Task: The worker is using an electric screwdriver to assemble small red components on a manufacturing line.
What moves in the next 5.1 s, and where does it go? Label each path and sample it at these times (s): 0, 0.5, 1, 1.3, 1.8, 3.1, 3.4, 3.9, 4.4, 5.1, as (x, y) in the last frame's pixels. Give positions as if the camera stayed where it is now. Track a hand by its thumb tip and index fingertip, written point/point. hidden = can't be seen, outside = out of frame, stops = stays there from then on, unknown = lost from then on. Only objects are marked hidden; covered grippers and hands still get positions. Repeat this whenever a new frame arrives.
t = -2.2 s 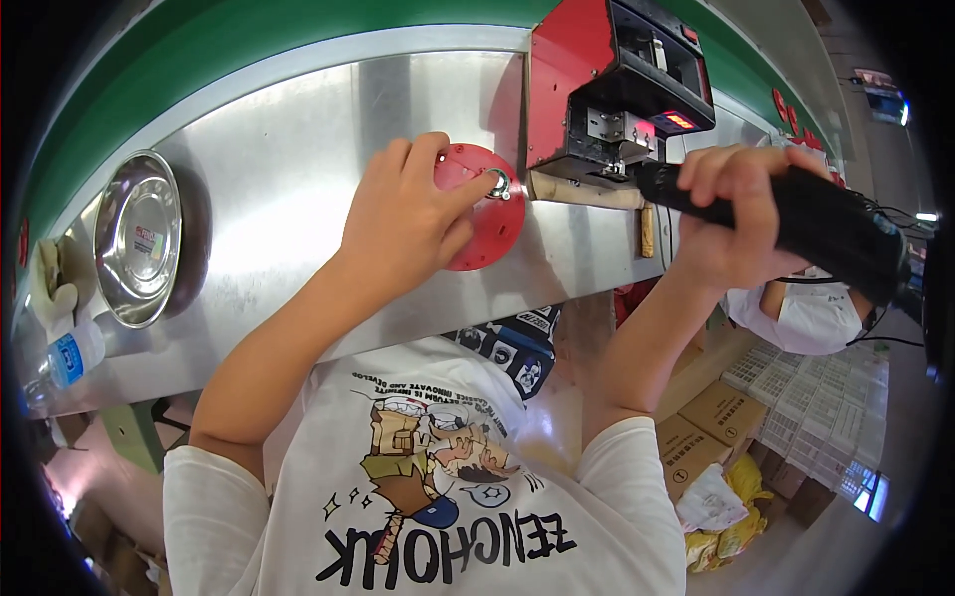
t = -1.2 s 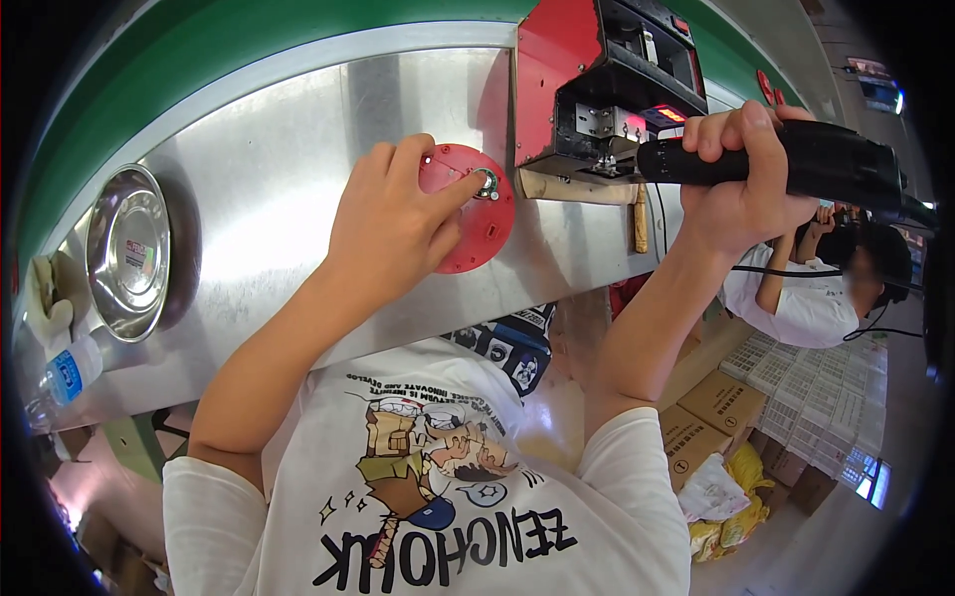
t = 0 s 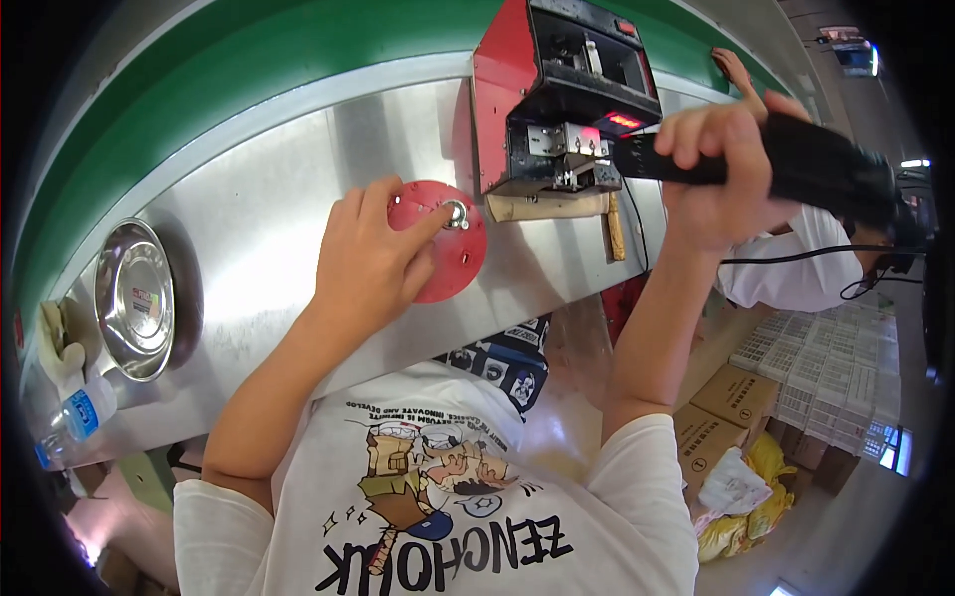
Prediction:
black electric screwdriver: (761, 159) (705, 212) (598, 137) (589, 139) (575, 164) (686, 456) (689, 452) (655, 348) (678, 332) (671, 306)
red plastic disc with circuit board: (433, 241) (439, 243) (441, 243) (441, 241) (447, 244) (545, 407) hidden hidden hidden hidden
left hand: (419, 248)/(443, 210) (426, 247)/(454, 211) (433, 251)/(453, 216) (436, 248)/(454, 216) (439, 251)/(457, 220) (573, 391)/(578, 368) (564, 391)/(603, 361) (486, 354)/(491, 339) (575, 378)/(572, 361) (633, 323)/(619, 316)
right hand: (734, 114)/(768, 82) (613, 172)/(674, 115) (528, 122)/(559, 71) (530, 121)/(563, 69) (486, 154)/(519, 108) (680, 429)/(698, 433) (681, 430)/(698, 436) (629, 322)/(648, 320) (644, 299)/(671, 293) (655, 277)/(668, 285)

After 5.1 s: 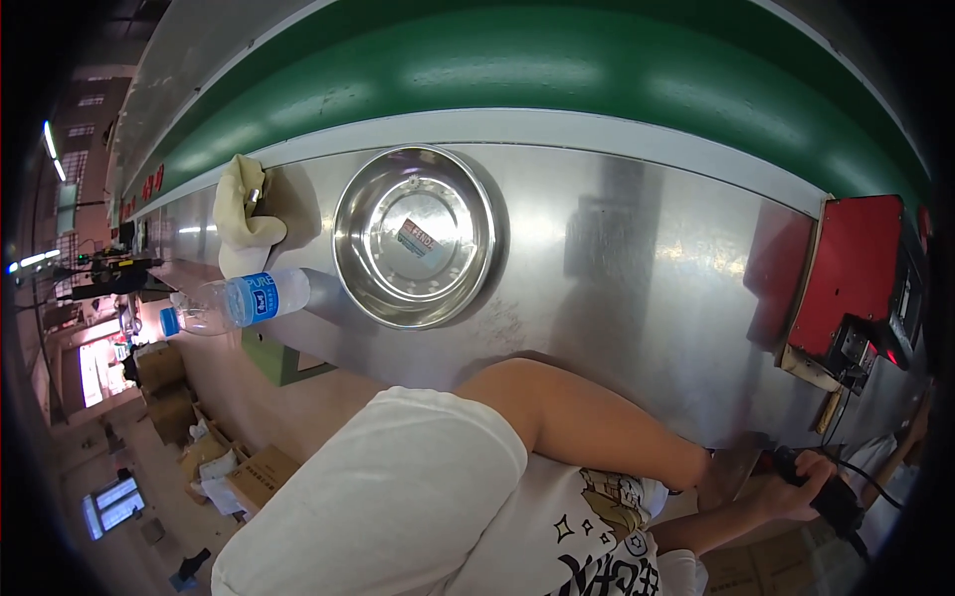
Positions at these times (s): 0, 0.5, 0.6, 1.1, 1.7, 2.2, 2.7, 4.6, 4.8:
left hand: (779, 469)/(773, 455) (759, 459)/(762, 452) (762, 462)/(763, 453) unknown

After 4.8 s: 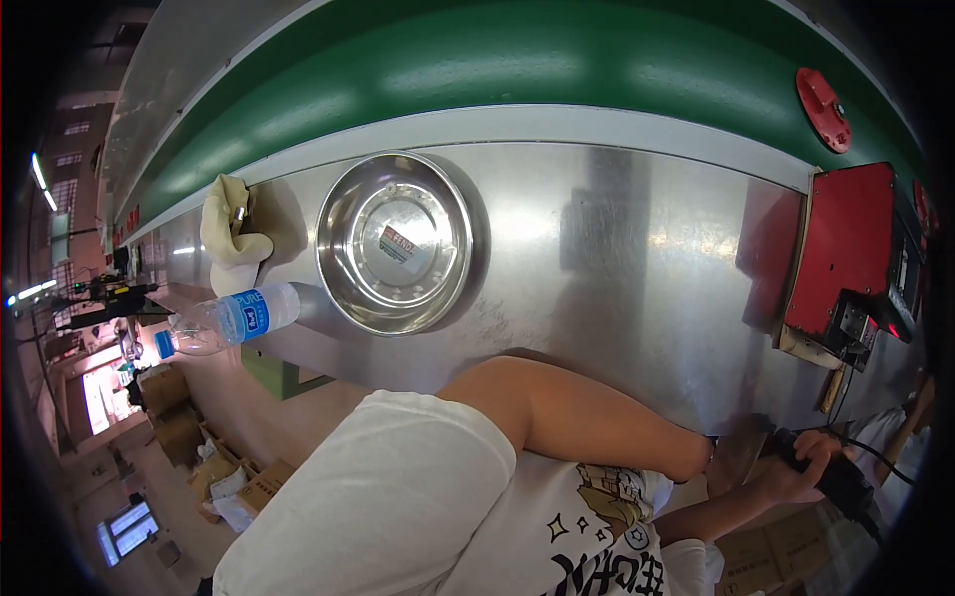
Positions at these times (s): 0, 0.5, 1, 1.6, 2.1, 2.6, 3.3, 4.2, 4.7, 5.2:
black electric screwdriver: (828, 472) (828, 471) (827, 471) (827, 472) (828, 469) (825, 465) (828, 467) (833, 452) (837, 460) (858, 483)
red plastic disc with circuit board: (822, 110) (822, 110) (822, 110) (822, 110) (822, 110) (822, 110) (822, 110) (570, 23) (616, 76) (702, 306)
left hand: (738, 493)/(744, 473) (734, 495)/(741, 476) (729, 497)/(737, 478) (723, 499)/(732, 480) (732, 499)/(741, 481) (737, 499)/(750, 480) (699, 502)/(713, 492) (596, 54)/outside (621, 66)/(589, 30) (674, 284)/(691, 249)

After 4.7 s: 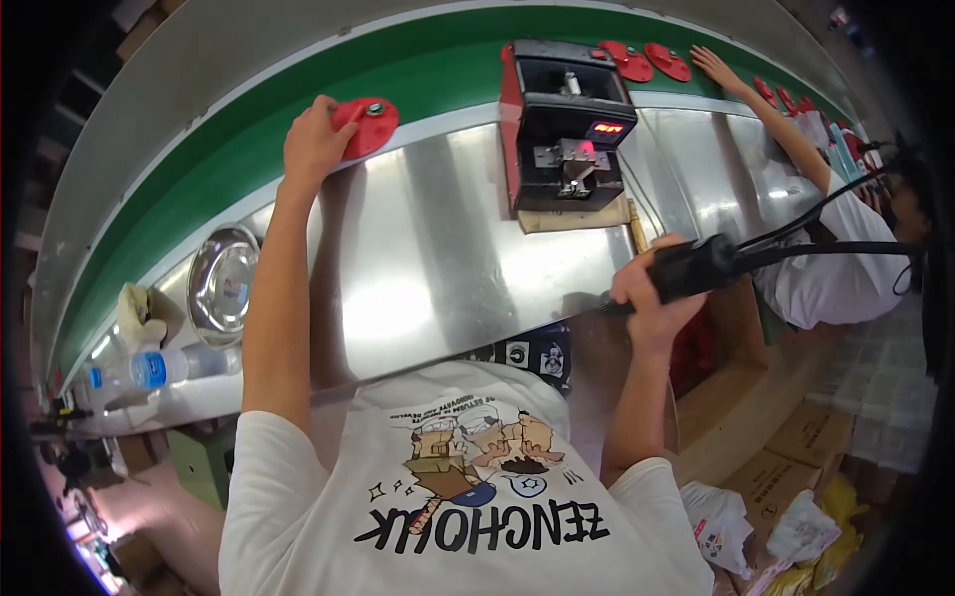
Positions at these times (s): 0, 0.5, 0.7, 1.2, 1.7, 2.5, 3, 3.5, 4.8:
black electric screwdriver: (679, 273) (702, 254) (727, 222) (679, 109) (556, 134) (571, 124) (756, 138) (667, 131) (482, 160)
red plastic disc with circuit board: (360, 128) (431, 229) (435, 232) (446, 226) (429, 225) (425, 224) (427, 229) (430, 230) (422, 238)
left hand: (356, 119)/(334, 106) (414, 230)/(410, 199) (436, 236)/(444, 204) (451, 233)/(457, 203) (440, 226)/(445, 207) (438, 225)/(448, 209) (435, 234)/(445, 216) (435, 231)/(442, 213) (448, 231)/(452, 214)
right hand: (632, 267)/(661, 240) (665, 239)/(690, 206) (697, 203)/(719, 161) (627, 88)/(650, 56) (511, 133)/(520, 79) (578, 91)/(578, 34) (737, 93)/(779, 78) (603, 138)/(616, 98) (425, 203)/(433, 165)

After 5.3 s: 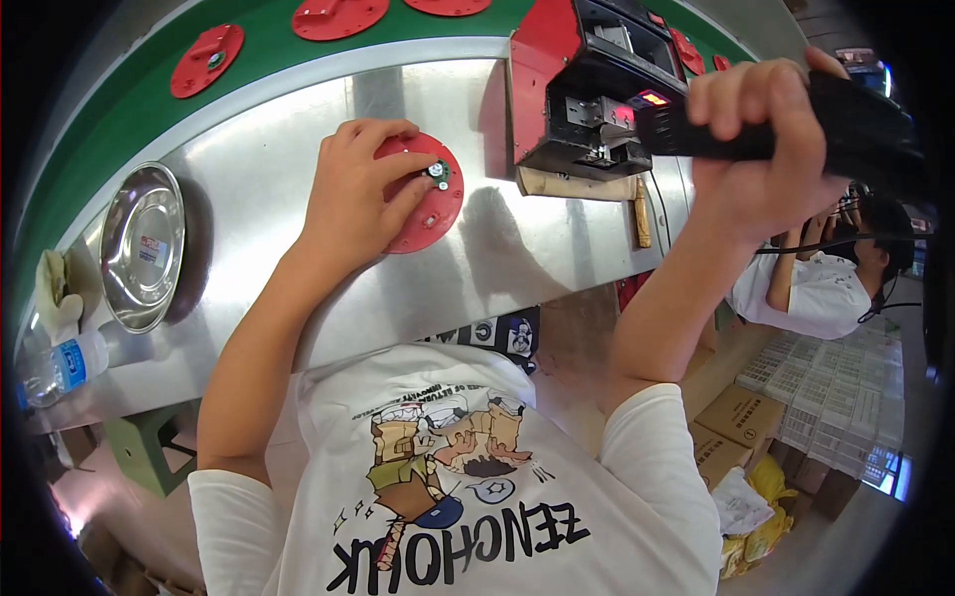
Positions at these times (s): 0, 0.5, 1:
black electric screwdriver: (776, 127) (735, 118) (556, 46)
right hand: (768, 91)/(788, 39) (690, 92)/(719, 38) (483, 40)/outside

